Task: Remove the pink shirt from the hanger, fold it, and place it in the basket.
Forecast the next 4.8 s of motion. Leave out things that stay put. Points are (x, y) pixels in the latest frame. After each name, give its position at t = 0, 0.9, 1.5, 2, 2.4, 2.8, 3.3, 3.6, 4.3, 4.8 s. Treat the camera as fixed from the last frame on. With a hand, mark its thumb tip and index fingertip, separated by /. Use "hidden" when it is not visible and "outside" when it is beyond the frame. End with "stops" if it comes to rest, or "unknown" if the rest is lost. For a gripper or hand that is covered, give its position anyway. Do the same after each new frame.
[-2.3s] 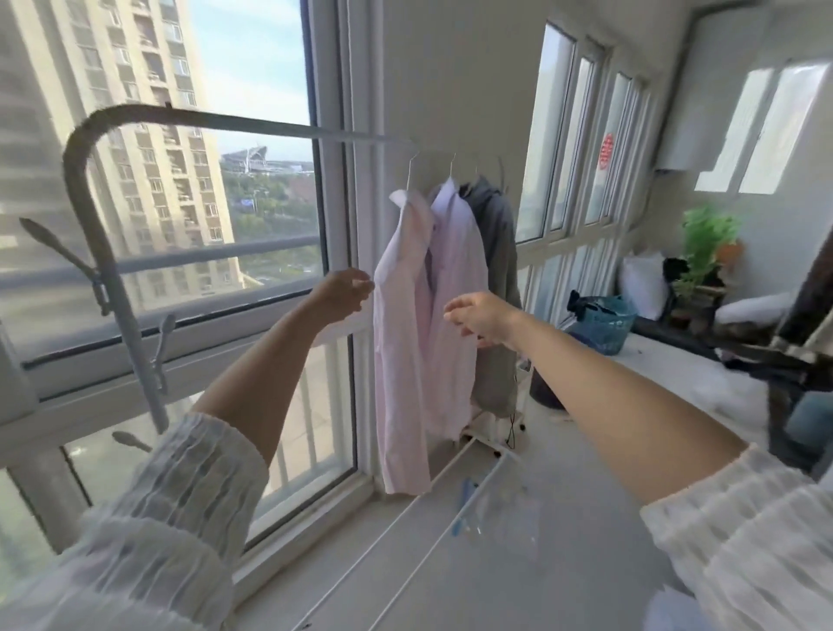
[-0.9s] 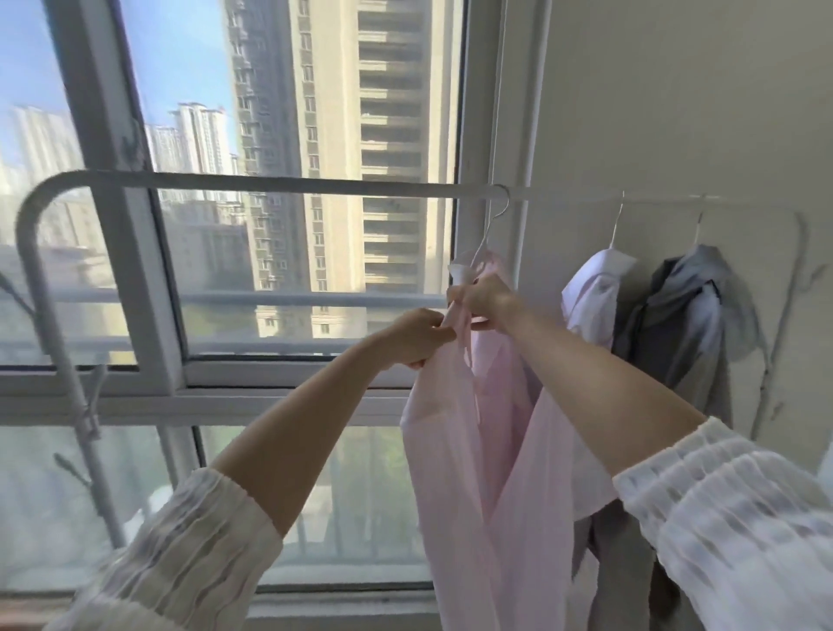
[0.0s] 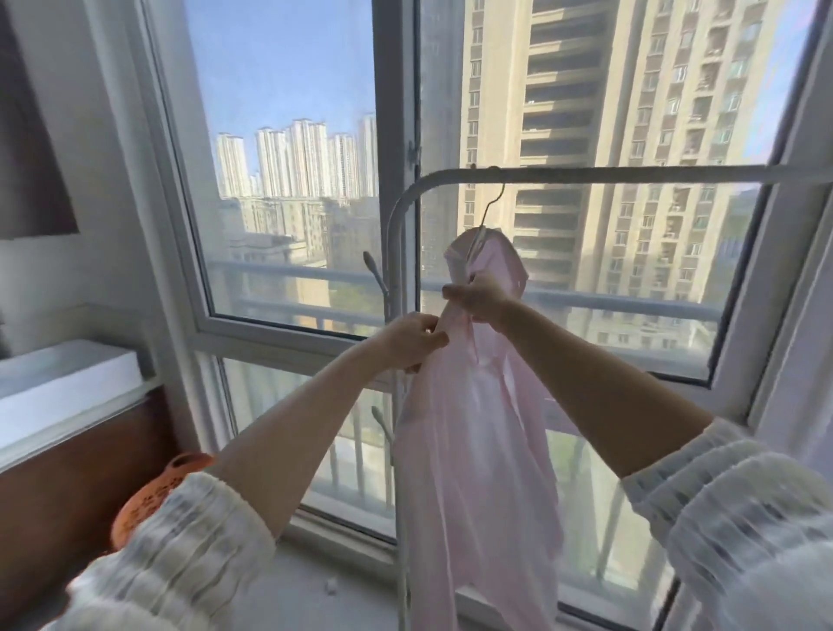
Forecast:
pink button-up shirt: (478, 442) (402, 379) (385, 583) outside outside outside outside outside outside outside
white hanger with metal hook: (478, 260) (438, 236) (380, 396) (18, 585) outside outside outside outside outside outside
left hand: (442, 337)/(445, 348) (400, 296)/(397, 314) (308, 448)/(280, 472) outside outside outside outside outside outside outside
right hand: (441, 285)/(453, 294) (395, 251)/(411, 265) (331, 379)/(331, 414) (2, 541)/(16, 560) outside outside outside outside outside outside

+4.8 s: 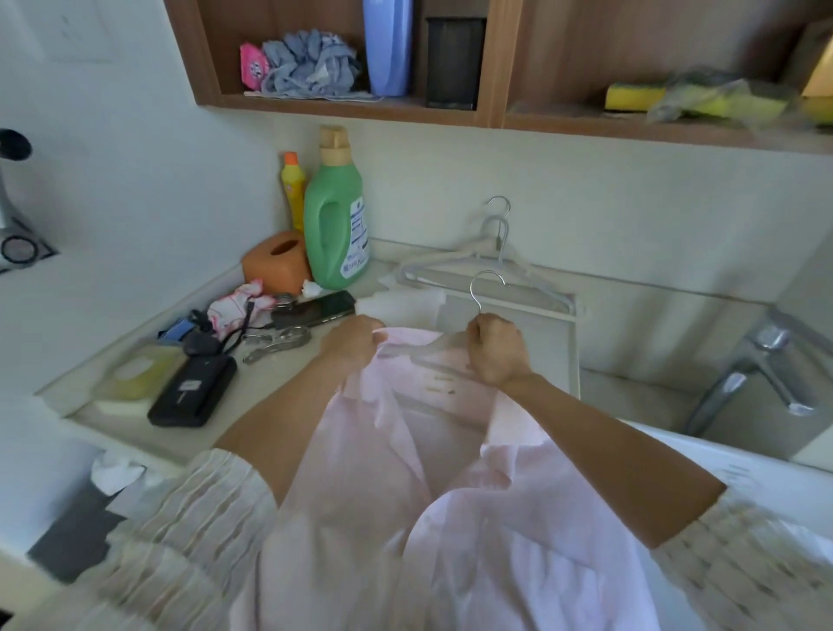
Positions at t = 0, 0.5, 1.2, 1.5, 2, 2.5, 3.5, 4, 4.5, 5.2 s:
pink button-up shirt: (442, 514) (454, 510) (447, 501) (448, 503) (446, 506) (450, 512) (440, 495) stops
white hanger with metal hook: (462, 360) (479, 371) (498, 367) (502, 367) (481, 355) (464, 361) (425, 316) (452, 255) (479, 256) (477, 273)
left hand: (383, 331)/(378, 346) (358, 339)/(363, 344) (357, 341)/(364, 351) (362, 339)/(385, 342) (365, 374)/(367, 369) (473, 355)/(447, 357) (429, 281)/(408, 283) (422, 237)/(418, 234) (453, 247)/(450, 245) (419, 325)/(396, 336)
right hand: (477, 327)/(473, 342) (507, 332)/(507, 345) (521, 333)/(513, 350) (525, 335)/(521, 354) (530, 310)/(519, 333) (484, 322)/(478, 343) (553, 409)/(547, 377) (567, 265)/(556, 273) (559, 281)/(556, 294) (462, 342)/(462, 351)

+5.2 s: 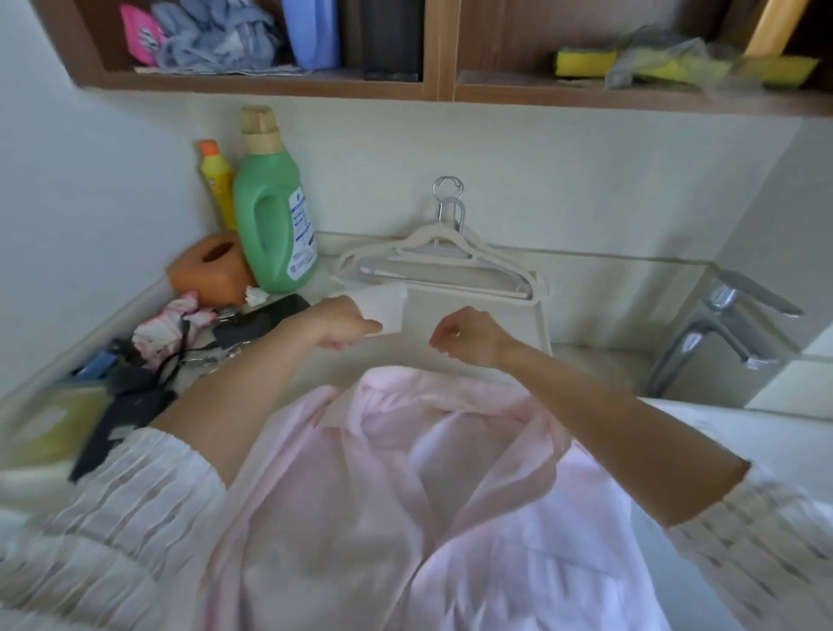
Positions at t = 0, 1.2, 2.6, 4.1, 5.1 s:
pink button-up shirt: (416, 520) (401, 530) (349, 506) (411, 524) (413, 528)
left hand: (383, 327)/(359, 341) (247, 422)/(241, 396) (210, 445)/(204, 460) (335, 374)/(328, 376) (475, 407)/(484, 415)
right hand: (434, 340)/(434, 350) (379, 431)/(366, 442) (351, 347)/(357, 343) (537, 396)/(515, 389) (578, 503)/(590, 490)

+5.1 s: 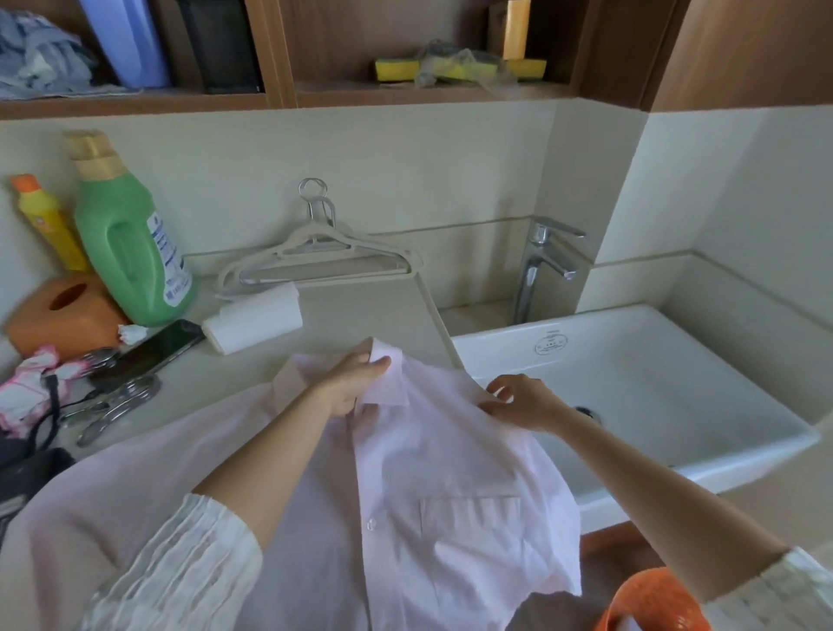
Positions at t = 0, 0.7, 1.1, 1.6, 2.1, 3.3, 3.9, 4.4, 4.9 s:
pink button-up shirt: (364, 507) (363, 501) (376, 500) (378, 496) (378, 503) (307, 444) (321, 462) (312, 458) (328, 503)
left hand: (386, 361)/(394, 366) (388, 340)/(399, 345) (390, 342)/(402, 351) (391, 378)/(402, 367) (261, 373)/(273, 350) (21, 333)/(3, 329) (255, 340)/(281, 323) (268, 343)/(265, 322) (137, 406)/(129, 373)
right hand: (481, 406)/(488, 396) (495, 384)/(477, 410) (503, 386)/(526, 396) (526, 340)/(519, 353) (482, 346)/(496, 362) (423, 245)/(423, 246) (323, 338)/(311, 330) (315, 342)/(323, 306) (301, 339)/(311, 344)

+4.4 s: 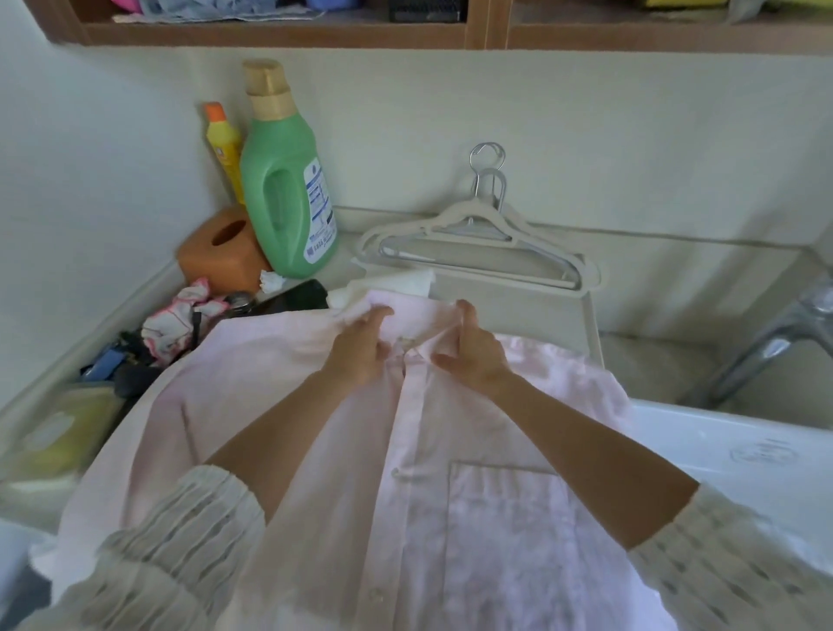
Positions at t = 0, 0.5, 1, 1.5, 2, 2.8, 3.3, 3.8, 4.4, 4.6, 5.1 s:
pink button-up shirt: (397, 475) (399, 534) (399, 534) (386, 595) (382, 615) (427, 582) (421, 616) (422, 611) (404, 599) (399, 604) outside
left hand: (385, 341)/(389, 315) (243, 386)/(245, 348) (115, 555)/(87, 495) outside/(21, 548) outside (267, 580)/(235, 579) outside (165, 572)/(170, 571) (127, 545)/(135, 513) (134, 525)/(140, 503) outside
right hand: (436, 356)/(457, 313) (421, 354)/(431, 357) (187, 546)/(217, 482) (184, 556)/(218, 488) (132, 545)/(181, 504) (369, 550)/(361, 534) (390, 541)/(379, 514) (395, 595)/(394, 587) (397, 538)/(386, 539) (391, 600)/(390, 582) outside/(388, 623)

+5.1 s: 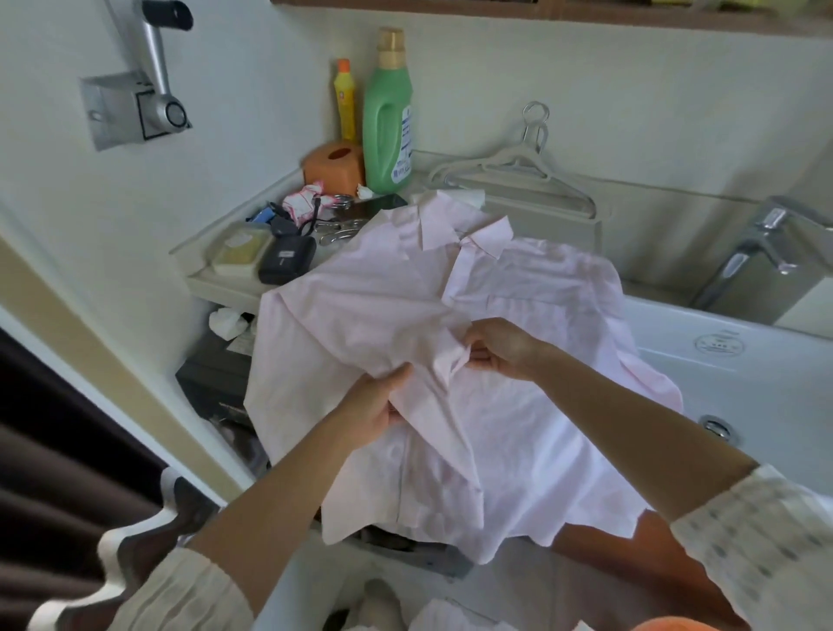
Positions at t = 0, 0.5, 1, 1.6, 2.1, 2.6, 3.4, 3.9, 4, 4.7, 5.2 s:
pink button-up shirt: (456, 384) (466, 391) (472, 390) (469, 381) (441, 383) (424, 384) (446, 361) (423, 333) (416, 324) (410, 330) (421, 318)
left hand: (412, 368)/(418, 367) (361, 321)/(378, 319) (403, 335)/(425, 348) (413, 296)/(414, 312) (386, 320)/(362, 295) (379, 331)/(367, 299) (331, 271)/(333, 264) (341, 265)/(327, 265) (338, 252)/(324, 255) (385, 234)/(388, 222) (540, 298)/(552, 278)
right hand: (465, 348)/(452, 341) (477, 338)/(456, 329) (491, 319)/(471, 324) (498, 390)/(495, 398) (507, 420)/(496, 435) (485, 427)/(488, 440) (402, 262)/(408, 253) (380, 213)/(382, 215) (383, 204)/(382, 202) (399, 212)/(397, 206) (601, 308)/(622, 310)

